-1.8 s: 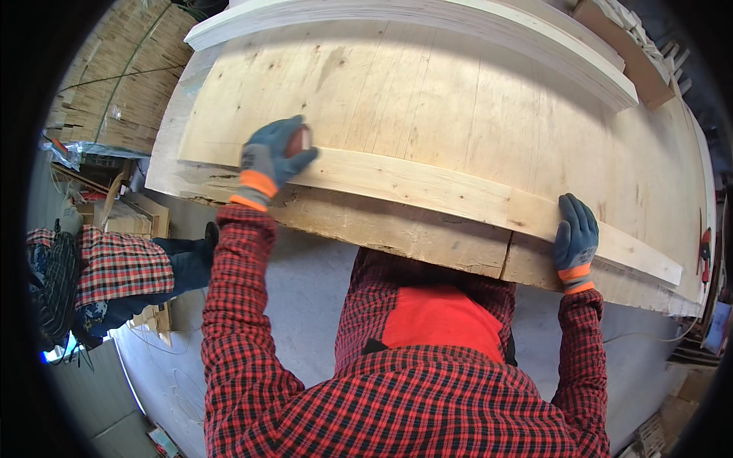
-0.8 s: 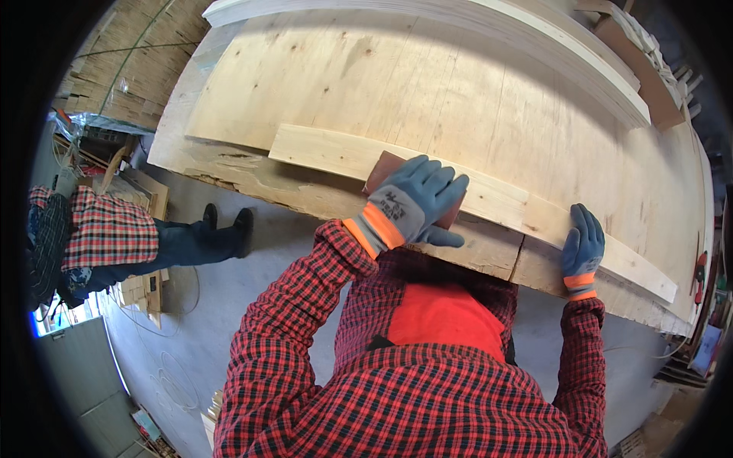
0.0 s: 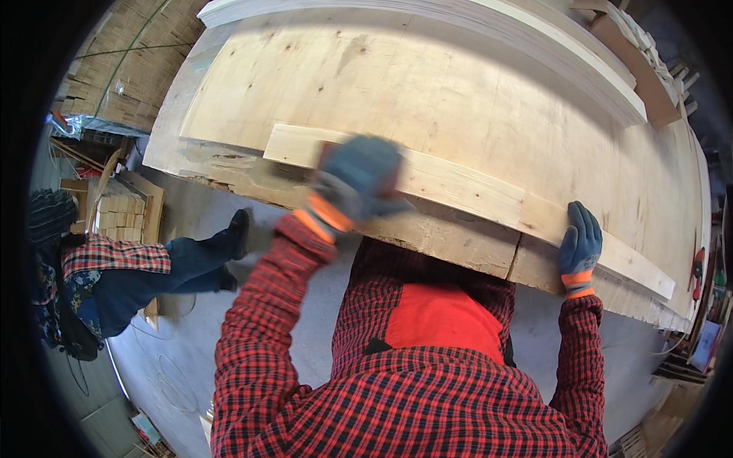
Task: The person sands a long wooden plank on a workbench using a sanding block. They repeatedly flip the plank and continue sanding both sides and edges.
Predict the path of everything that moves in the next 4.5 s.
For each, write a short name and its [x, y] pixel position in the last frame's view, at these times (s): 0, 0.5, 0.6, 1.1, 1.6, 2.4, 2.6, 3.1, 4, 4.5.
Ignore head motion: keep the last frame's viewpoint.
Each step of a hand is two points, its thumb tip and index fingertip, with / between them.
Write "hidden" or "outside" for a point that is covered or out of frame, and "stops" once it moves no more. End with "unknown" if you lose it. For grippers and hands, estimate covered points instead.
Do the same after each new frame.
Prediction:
reddish-brown sanding block: [360, 166] [396, 163] [340, 132] [462, 185] [303, 135] [295, 127] [360, 134] [290, 120] [510, 189] [566, 226]
long pale wooden plank: [490, 198] [490, 199] [489, 199] [508, 206] [491, 201] [490, 199] [493, 201] [493, 200] [501, 212] [502, 199]
left hand: [393, 206]/[394, 157] [432, 198]/[431, 148] [363, 148]/[352, 113] [491, 238]/[492, 183] [288, 119]/[291, 112] [294, 110]/[296, 106] [363, 120]/[352, 121] [288, 102]/[289, 100] [369, 116]/[374, 110] [350, 126]/[349, 127]

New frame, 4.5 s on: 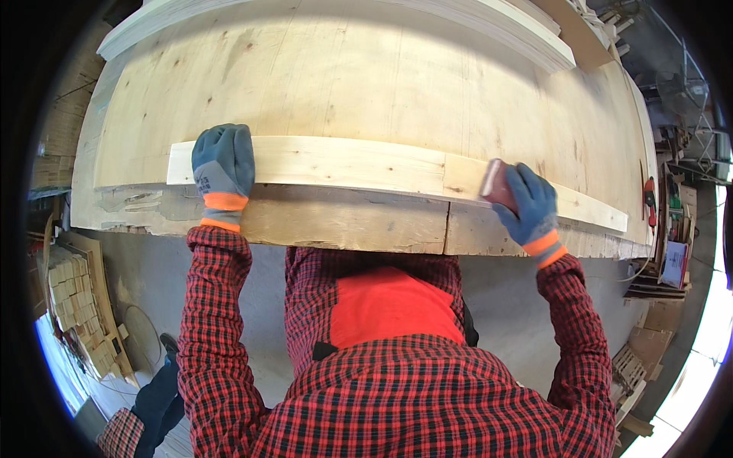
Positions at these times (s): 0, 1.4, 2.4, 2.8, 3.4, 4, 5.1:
reddish-brown sanding block: [498, 184] [355, 183] [571, 182] [559, 182] [572, 189] [569, 184] [428, 170]
long pale wooden plank: [421, 171] [441, 173] [390, 161] [406, 165] [432, 172] [429, 168] [393, 165]
left hand: [243, 131]/[243, 133] [237, 131]/[239, 128] [253, 125]/[249, 130] [239, 137]/[242, 137] [224, 136]/[228, 129] [222, 134]/[226, 128] [229, 133]/[233, 129]
right hand: [484, 200]/[500, 162] [364, 214]/[363, 172] [567, 183]/[576, 179] [558, 178]/[557, 177] [565, 180]/[576, 180] [559, 174]/[564, 176] [425, 183]/[444, 169]

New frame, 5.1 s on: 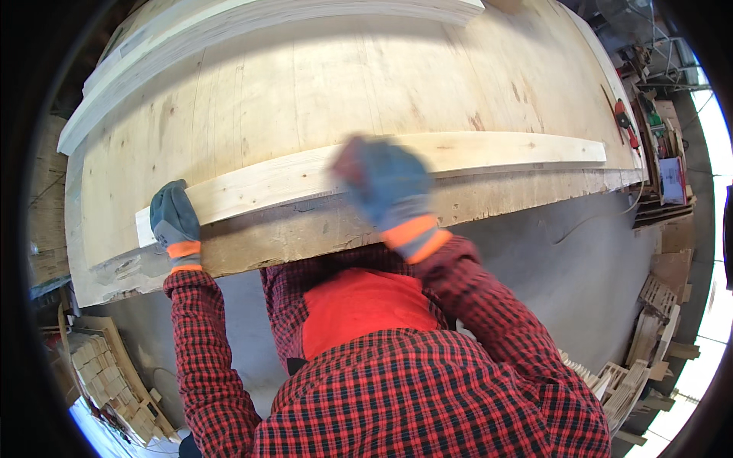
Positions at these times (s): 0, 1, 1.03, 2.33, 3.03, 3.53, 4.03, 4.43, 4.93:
reddish-brown sanding block: [353, 164] [432, 133] [400, 141] [305, 150] [274, 182] [359, 149] [511, 139] [360, 151] [511, 136]
long pale wooden plank: [332, 169] [371, 159] [365, 160] [388, 153] [368, 156] [331, 170] [371, 156] [321, 167] [348, 159]
left hand: [177, 190]/[182, 186] [177, 190]/[182, 184] [176, 190]/[181, 184] [242, 169]/[240, 158] [238, 168]/[239, 160] [232, 169]/[234, 158] [245, 166]/[244, 156] [168, 176]/[173, 165] [221, 165]/[225, 155]
right hand: [355, 178]/[368, 157] [439, 143]/[452, 140] [402, 153]/[412, 145] [309, 161]/[323, 132] [279, 190]/[291, 163] [350, 171]/[365, 149] [502, 140]/[514, 136] [349, 169]/[375, 135] [501, 135]/[518, 129]

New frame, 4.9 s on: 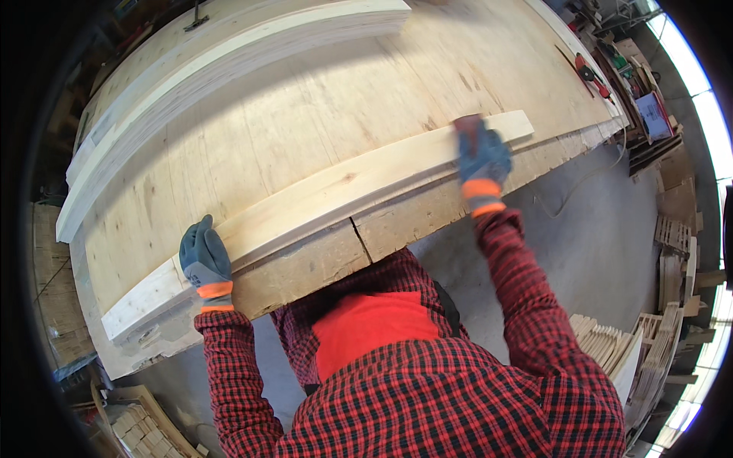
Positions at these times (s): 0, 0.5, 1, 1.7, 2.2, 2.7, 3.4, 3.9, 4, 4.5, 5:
reddish-brown sanding block: [468, 128] [478, 124] [305, 177] [328, 178] [269, 214] [479, 121] [467, 115] [494, 108] [482, 113] [466, 116] [482, 116]
long pale wooden plank: [321, 195] [311, 197] [288, 207] [291, 214] [273, 222] [319, 196] stops
left hand: [207, 230]/[209, 220] [213, 230]/[213, 220] [209, 230]/[212, 221] [240, 218]/[237, 212] [197, 234]/[199, 234] [219, 225]/[222, 219] [216, 226]/[218, 221] stops
right hand: [459, 130]/[475, 119] [471, 122]/[483, 116] [307, 186]/[315, 163] [322, 200]/[332, 166] [268, 239]/[271, 202] [470, 122]/[483, 124] [457, 116]/[462, 116] [489, 110]/[501, 106] [469, 118]/[485, 114] [453, 125]/[470, 118] [474, 124]/[490, 114]

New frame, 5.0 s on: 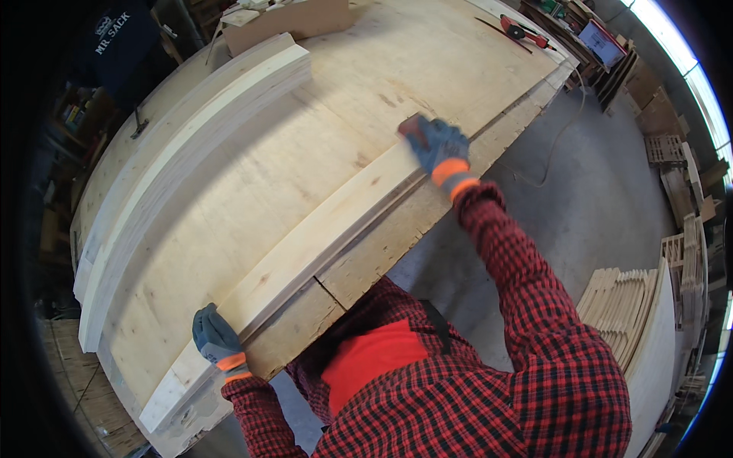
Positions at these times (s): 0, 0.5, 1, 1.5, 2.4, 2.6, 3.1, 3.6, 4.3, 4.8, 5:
reddish-brown sanding block: [412, 127] [409, 141] [410, 131] [380, 142] [460, 94] [382, 103] [320, 135] stops
long pale wooden plank: [291, 255] [290, 257] [291, 258] [285, 265] [286, 260] [279, 272] [239, 306] [237, 319] [238, 321] [241, 313] [242, 314]
left hand: [210, 314]/[212, 307] [211, 314]/[212, 307] [213, 312]/[213, 306] [214, 310]/[214, 304] [215, 312]/[215, 306] [216, 309]/[215, 303] [221, 302]/[217, 301] [257, 325]/[222, 302] [230, 321]/[221, 320] [230, 300]/[220, 297] [230, 302]/[221, 299]
right hand: [409, 137]/[422, 120] [405, 149]/[420, 130] [409, 137]/[419, 122] [378, 146]/[381, 137] [454, 93]/[473, 92] [382, 111]/[396, 90] [317, 233]/[294, 207] [340, 254]/[313, 222] [327, 228]/[320, 212] [315, 222]/[305, 210] [335, 239]/[310, 214]

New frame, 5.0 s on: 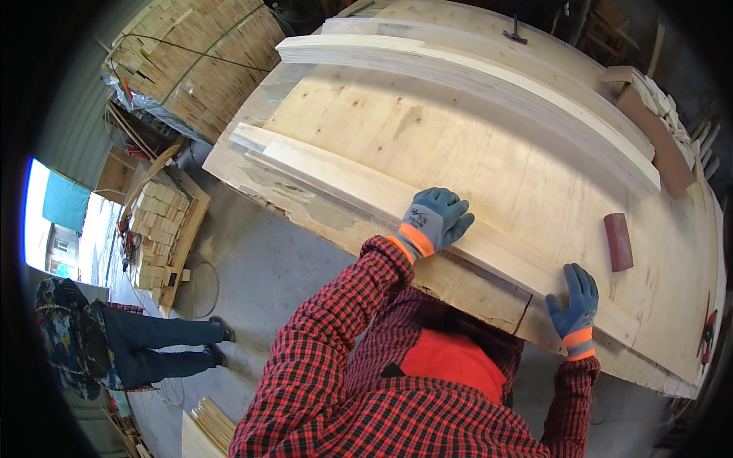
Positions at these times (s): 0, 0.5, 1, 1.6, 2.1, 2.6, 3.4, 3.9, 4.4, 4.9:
reddish-brown sanding block: [619, 242] [619, 242] [619, 230] [619, 294] [590, 282] [519, 266] [613, 287] [535, 246] [533, 241] [593, 278]
long pale wooden plank: [456, 231] [481, 239] [491, 244] [486, 245] [486, 244] [477, 238] [478, 243] [433, 213] [476, 241] [481, 244]
left hand: [467, 217]/[465, 206] [447, 202]/[449, 196] [446, 202]/[449, 195] [442, 200]/[445, 195] [443, 199]/[445, 193] [443, 199]/[446, 195] [452, 206]/[454, 203] [465, 210]/[459, 206] [451, 204]/[453, 197] [448, 202]/[450, 196]
right hand: [552, 293]/[568, 265] [498, 269]/[516, 238] [602, 231]/[621, 224] [607, 290]/[628, 288] [568, 284]/[593, 271] [493, 275]/[520, 250] [606, 286]/[608, 284] [532, 254]/[551, 233] [523, 241]/[542, 233] [579, 278]/[598, 277]

